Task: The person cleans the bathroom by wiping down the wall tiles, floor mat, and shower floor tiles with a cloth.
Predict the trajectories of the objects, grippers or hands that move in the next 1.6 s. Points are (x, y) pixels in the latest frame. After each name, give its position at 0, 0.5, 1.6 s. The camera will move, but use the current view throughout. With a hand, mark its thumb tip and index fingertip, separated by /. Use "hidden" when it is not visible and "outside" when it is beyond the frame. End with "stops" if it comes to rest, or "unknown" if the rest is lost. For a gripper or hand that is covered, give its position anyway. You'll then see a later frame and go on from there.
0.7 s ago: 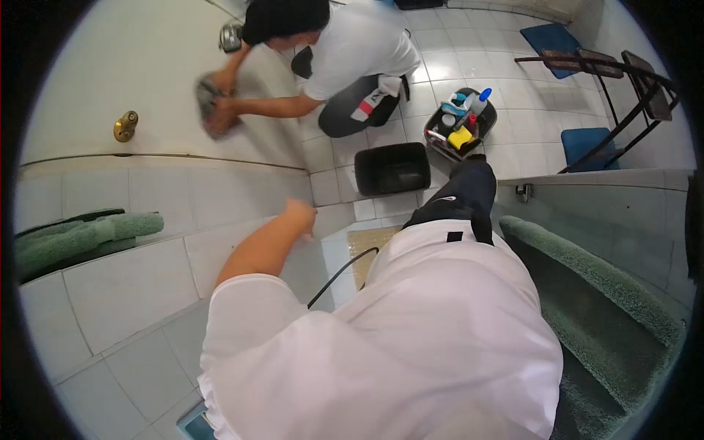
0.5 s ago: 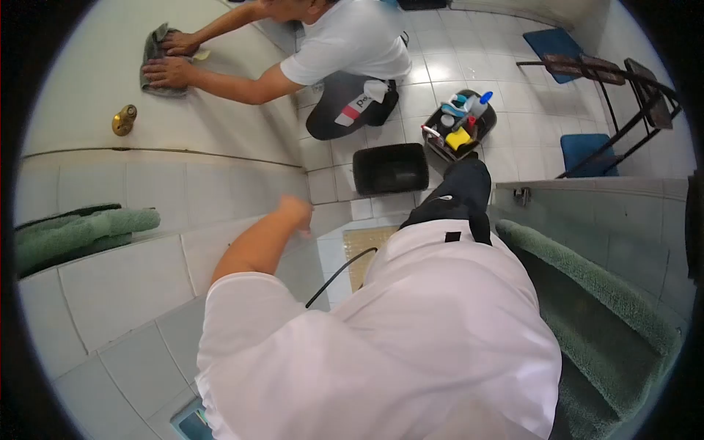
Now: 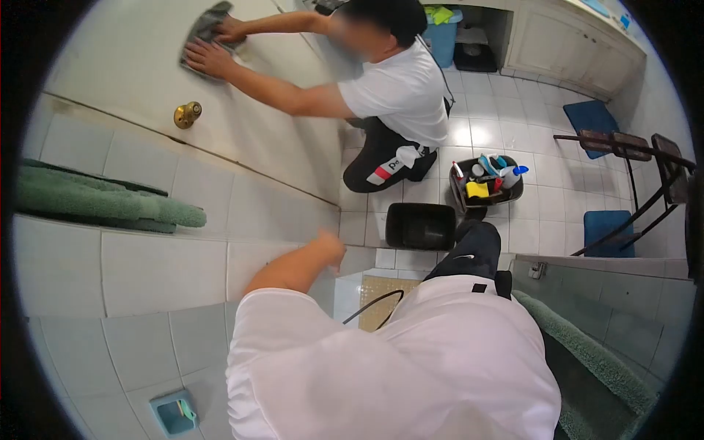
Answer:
left hand: (334, 272)/(342, 248) (419, 212)/(423, 191) (490, 109)/(494, 99)

